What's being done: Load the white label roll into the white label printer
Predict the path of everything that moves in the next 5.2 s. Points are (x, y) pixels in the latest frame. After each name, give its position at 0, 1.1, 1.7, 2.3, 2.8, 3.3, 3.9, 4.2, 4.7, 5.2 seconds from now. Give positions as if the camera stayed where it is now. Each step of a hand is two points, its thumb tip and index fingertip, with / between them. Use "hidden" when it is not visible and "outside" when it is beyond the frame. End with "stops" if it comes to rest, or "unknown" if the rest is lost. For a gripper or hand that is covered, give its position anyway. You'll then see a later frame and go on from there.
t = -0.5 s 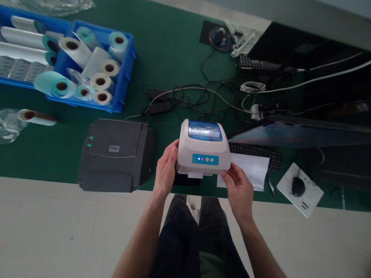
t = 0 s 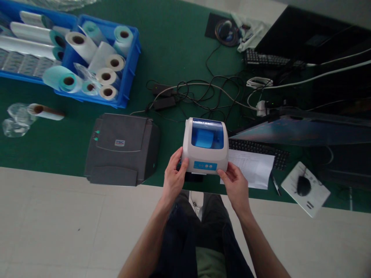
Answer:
white label printer with hinged lid: (205, 148) (210, 138) (211, 138) (211, 138) (211, 138) (212, 137) (212, 125) (211, 117) stops
white label roll on blue spindle: (203, 139) (203, 139) (200, 159) (200, 160) (200, 160) (205, 142) stops
left hand: (187, 158)/(184, 148) (174, 152)/(175, 148) (197, 171)/(191, 172) (198, 175)/(191, 175) (196, 178)/(190, 178) (191, 148)/(193, 141) (189, 125)/(186, 118) (190, 117)/(188, 110) (196, 130)/(196, 119) (206, 140)/(207, 131)
right hand: (218, 169)/(224, 162) (237, 152)/(241, 147) (236, 151)/(240, 146) (236, 152)/(240, 146) (236, 152)/(240, 146) (239, 145)/(242, 139) (236, 139)/(245, 118) (230, 120)/(251, 97) (219, 147)/(214, 140) (216, 145)/(210, 138)

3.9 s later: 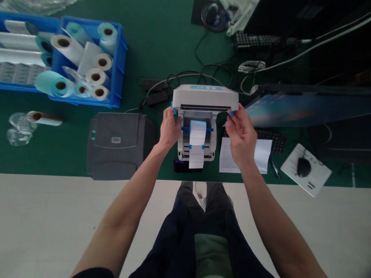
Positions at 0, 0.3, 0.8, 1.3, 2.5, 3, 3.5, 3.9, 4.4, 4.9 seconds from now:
white label printer with hinged lid: (203, 114) (202, 107) (201, 107) (201, 107) (201, 107) (201, 107) (201, 108) (201, 109) (201, 109) (201, 113)
left hand: (182, 117)/(178, 110) (182, 109)/(179, 102) (188, 121)/(187, 110) (200, 130)/(200, 121) (185, 132)/(189, 128) (183, 130)/(184, 125) (171, 94)/(174, 86) (198, 145)/(202, 132) (196, 134)/(200, 124) (183, 127)/(185, 120)
right hand: (224, 123)/(233, 102) (219, 105)/(237, 80) (213, 136)/(208, 130) (211, 134)/(204, 128) (209, 132)/(204, 130) (212, 130)/(207, 127) (215, 111)/(235, 82) (217, 119)/(235, 88) (215, 121)/(234, 89) (218, 128)/(234, 102)

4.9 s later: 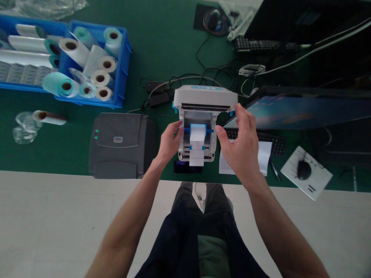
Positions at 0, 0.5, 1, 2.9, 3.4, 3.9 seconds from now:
white label printer with hinged lid: (202, 114) (199, 136) (199, 138) (201, 141) stops
black computer mouse: (304, 170) (304, 170) (304, 170) hidden hidden (256, 176)
left hand: (183, 127)/(185, 121) (176, 147)/(177, 139) (170, 140)/(174, 139) unknown
right hand: (217, 128)/(233, 103) (219, 159)/(225, 148) (220, 142)/(220, 142) unknown

